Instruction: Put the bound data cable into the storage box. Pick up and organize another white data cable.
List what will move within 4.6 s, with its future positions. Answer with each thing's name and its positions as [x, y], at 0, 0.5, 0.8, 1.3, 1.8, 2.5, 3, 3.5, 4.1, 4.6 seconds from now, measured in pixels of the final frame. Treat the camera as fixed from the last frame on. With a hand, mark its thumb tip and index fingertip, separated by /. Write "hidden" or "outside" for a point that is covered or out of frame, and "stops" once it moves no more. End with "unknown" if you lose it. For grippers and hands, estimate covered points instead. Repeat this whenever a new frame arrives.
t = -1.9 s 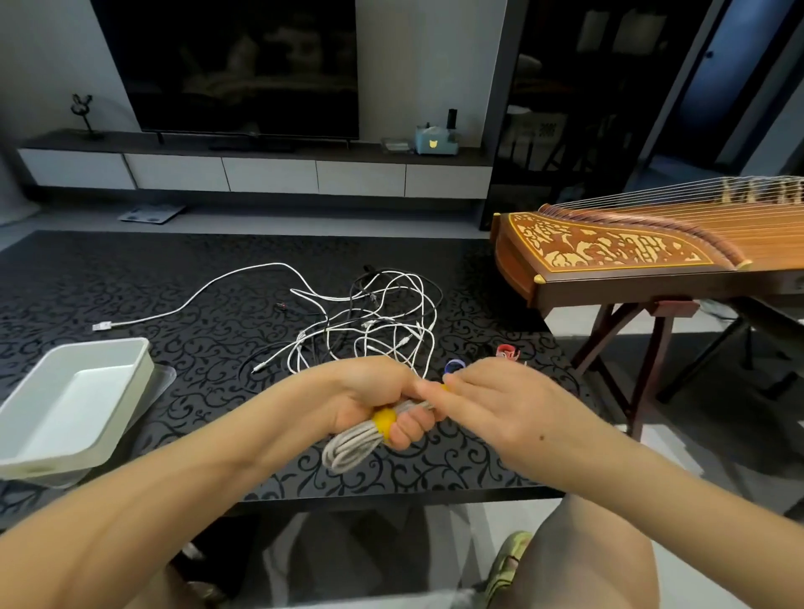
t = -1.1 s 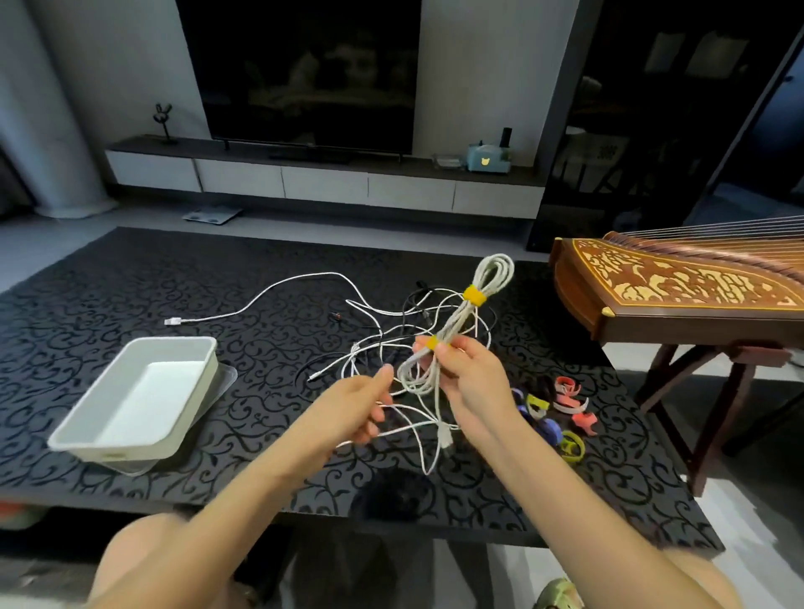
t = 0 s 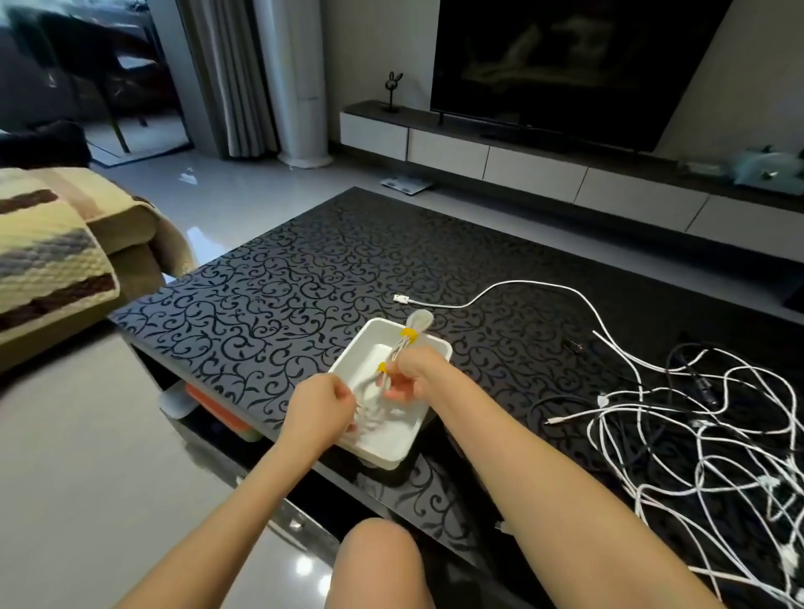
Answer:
white cable bundle with two yellow ties: [394, 355] [384, 385] [378, 385] [393, 385] stops
white plastic storage box: [387, 394] [396, 395] [408, 390] [621, 548] stops
white data cable: [651, 527] [651, 527] [651, 527] [651, 527] [641, 528] outside outside outside [775, 309] outside
left hand: [344, 396]/[347, 409] [342, 391]/[353, 359] [355, 390]/[368, 360] [462, 372]/[468, 360] [639, 516]/[637, 500] [568, 262]/[570, 256] outside/[785, 273] [694, 290]/[709, 323] outside outside
right hand: [386, 372]/[382, 371] [388, 400]/[381, 405] [370, 399]/[394, 396] [585, 437]/[576, 448] [773, 585]/[763, 582] outside unknown

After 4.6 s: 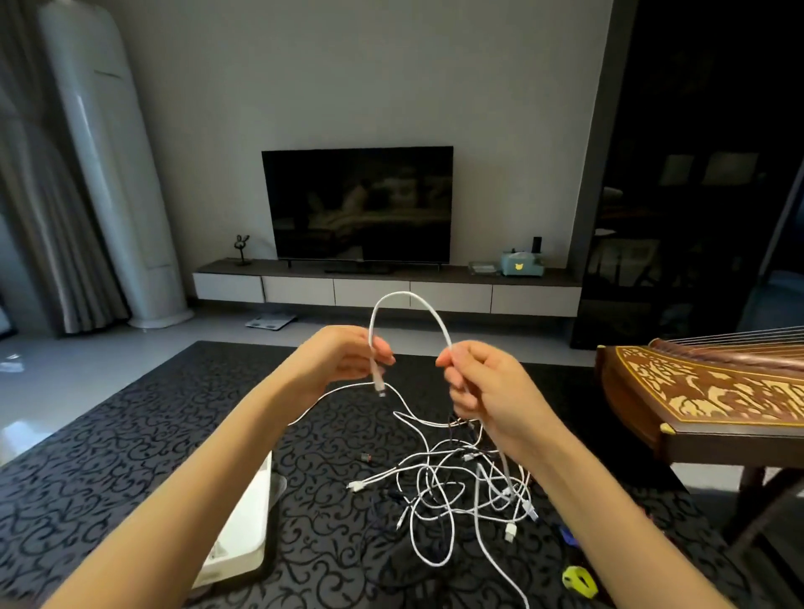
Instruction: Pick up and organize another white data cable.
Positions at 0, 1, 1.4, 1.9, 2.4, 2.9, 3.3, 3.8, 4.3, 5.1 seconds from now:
white data cable: [460, 377] [414, 514] [416, 492] [393, 506] [385, 484] [399, 438] [399, 428] [407, 423] [424, 444] [397, 434]
left hand: [377, 352]/[394, 357] [430, 443]/[451, 471] [401, 414]/[415, 439] [338, 362]/[349, 394] [313, 345]/[345, 356] [370, 381]/[393, 409] [398, 378]/[401, 424] [398, 373]/[412, 427] [415, 398]/[456, 453] [392, 349]/[392, 387]
right hand: [445, 351]/[435, 368] [423, 457]/[426, 491] [420, 472]/[419, 518] [422, 533]/[417, 553] [428, 513]/[425, 526] [420, 432]/[421, 437] [410, 403]/[414, 407] [425, 381]/[434, 392] [440, 384]/[434, 380] [418, 438]/[386, 462]

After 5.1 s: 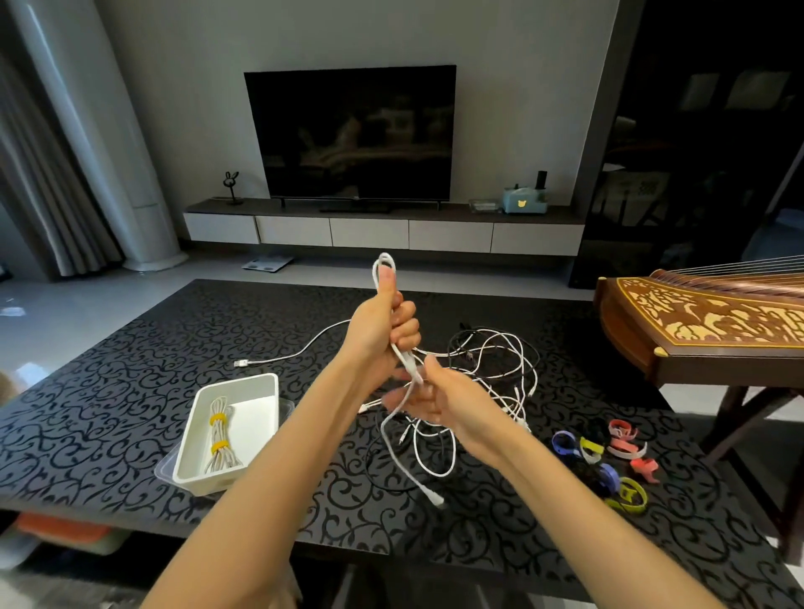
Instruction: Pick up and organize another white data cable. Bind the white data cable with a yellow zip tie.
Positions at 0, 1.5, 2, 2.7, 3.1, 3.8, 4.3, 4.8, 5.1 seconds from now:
white data cable: [402, 345] [418, 364] [426, 370] [446, 411] [464, 454] [529, 510] [491, 506] [478, 476] [477, 481]
yellow hook-and-loop cable tie: [566, 482] [566, 482] [566, 482] [566, 482] [566, 482] [566, 482] [559, 477] [526, 460] [515, 463]
left hand: [395, 268]/[395, 306] [455, 338]/[442, 367] [462, 360]/[463, 367] [485, 406]/[486, 418] [499, 454]/[489, 442] [514, 515]/[527, 513] [507, 481]/[505, 501] [489, 449]/[486, 459] [511, 461]/[517, 474]
right hand: [421, 356]/[390, 378] [461, 300]/[474, 316] [450, 305]/[460, 338] [445, 369]/[464, 392] [470, 405]/[482, 430] [537, 473]/[550, 505] [561, 458]/[564, 484] [525, 465]/[528, 475] [511, 468]/[508, 473]

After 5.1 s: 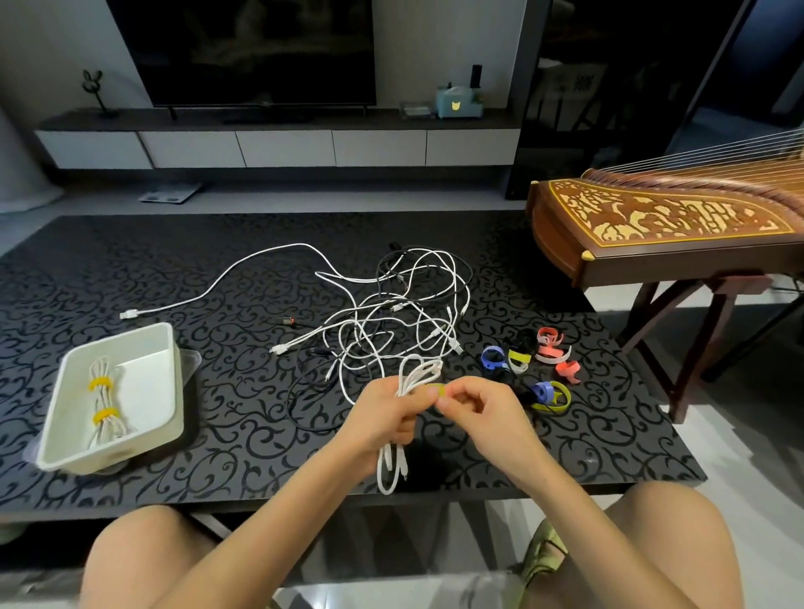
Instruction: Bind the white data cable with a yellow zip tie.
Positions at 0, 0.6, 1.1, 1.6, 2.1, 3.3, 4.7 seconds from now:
white data cable: [402, 414] [409, 439] [396, 413] [394, 419] [397, 407] [417, 449] [435, 411]
yellow hook-and-loop cable tie: [441, 390] [480, 375] [444, 386] [403, 401] [415, 392] [422, 434] [436, 369]
left hand: [436, 389]/[444, 400] [452, 409]/[432, 413] [411, 362]/[428, 395] [400, 366]/[406, 406] [412, 361]/[399, 388] [436, 423]/[423, 448] [442, 408]/[429, 412]
right hand: [436, 396]/[433, 402] [506, 313]/[494, 317] [452, 359]/[424, 369] [410, 383]/[430, 386] [418, 411]/[424, 420] [438, 404]/[428, 428] [432, 303]/[436, 324]

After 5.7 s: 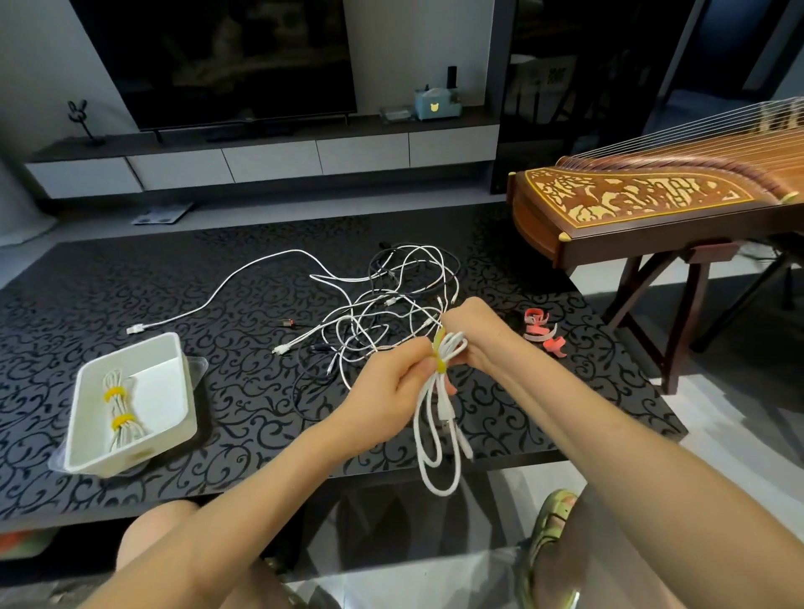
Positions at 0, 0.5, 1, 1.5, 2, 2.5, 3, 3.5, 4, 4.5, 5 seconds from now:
white data cable: [438, 404] [440, 378] [420, 371] [376, 372] [372, 369] [396, 364] [396, 376] [385, 366] [401, 368] [412, 355] [429, 373]
yellow hook-and-loop cable tie: [440, 355] [429, 345] [412, 339] [393, 335] [378, 346] [417, 338] [424, 324] [401, 335] [422, 359] [434, 367] [446, 375]
left hand: [434, 358]/[434, 380] [440, 350]/[431, 355] [415, 342]/[422, 348] [370, 338]/[383, 335] [369, 327]/[374, 329] [415, 343]/[415, 350] [429, 328]/[410, 343] [393, 337]/[386, 339] [412, 359]/[403, 366] [426, 347]/[416, 352] [439, 369]/[434, 367]

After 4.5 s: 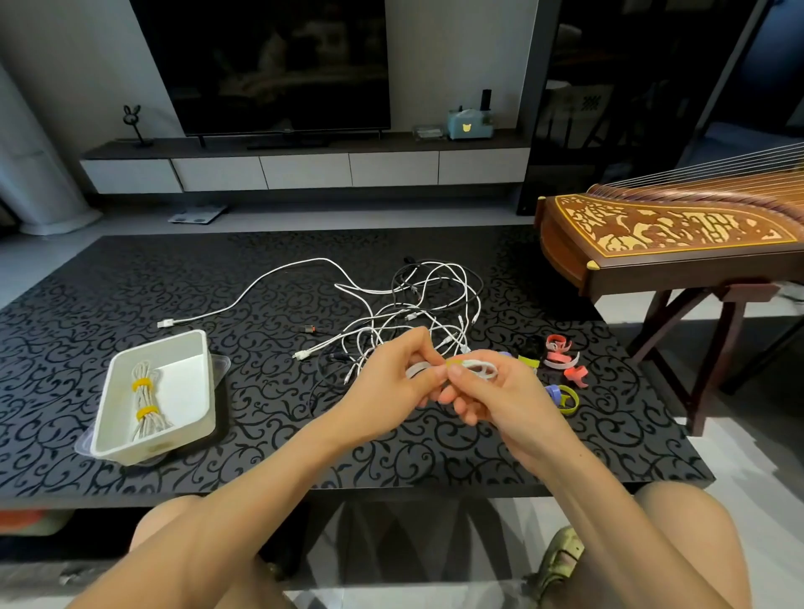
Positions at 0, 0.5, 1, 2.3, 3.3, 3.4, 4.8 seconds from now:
white data cable: [433, 373] [448, 393] [430, 382] [482, 376] [506, 366] [488, 365] [501, 337]
yellow hook-and-loop cable tie: [454, 387] [464, 396] [418, 413] [482, 403] [496, 399] [480, 396] [486, 358]
curled yellow cable tie: [567, 401] [567, 401] [567, 401] [538, 373] [560, 346] [574, 344] [589, 345]
clump of black and blue cable ties: [527, 381] [527, 381] [527, 381] [535, 378] [554, 371] [554, 384] [554, 384]
left hand: [448, 366]/[437, 371] [459, 389]/[453, 387] [416, 344]/[436, 362] [495, 353]/[502, 369] [522, 361]/[510, 361] [504, 360]/[488, 359] [525, 319]/[526, 333]
right hand: [448, 367]/[436, 375] [456, 384]/[454, 388] [433, 450]/[419, 409] [531, 377]/[529, 376] [554, 354]/[564, 351] [567, 349]/[572, 342] [577, 333]/[565, 320]

